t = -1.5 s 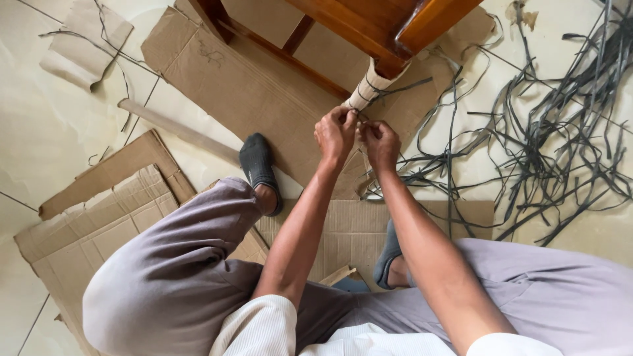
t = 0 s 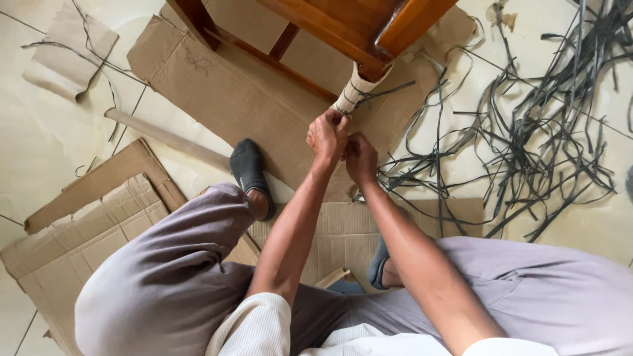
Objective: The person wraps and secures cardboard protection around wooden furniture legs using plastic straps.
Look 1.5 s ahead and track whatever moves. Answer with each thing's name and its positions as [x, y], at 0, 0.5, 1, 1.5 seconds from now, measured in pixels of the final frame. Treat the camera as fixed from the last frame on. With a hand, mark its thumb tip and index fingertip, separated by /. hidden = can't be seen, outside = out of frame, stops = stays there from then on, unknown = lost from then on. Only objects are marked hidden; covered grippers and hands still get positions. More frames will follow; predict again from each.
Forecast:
left hand: [348, 116]/[342, 116] [347, 116]/[337, 119] [352, 115]/[343, 118] [358, 143]/[353, 142]
right hand: [348, 142]/[346, 144] [343, 155]/[341, 161] [364, 164]/[363, 164] [401, 150]/[406, 144]

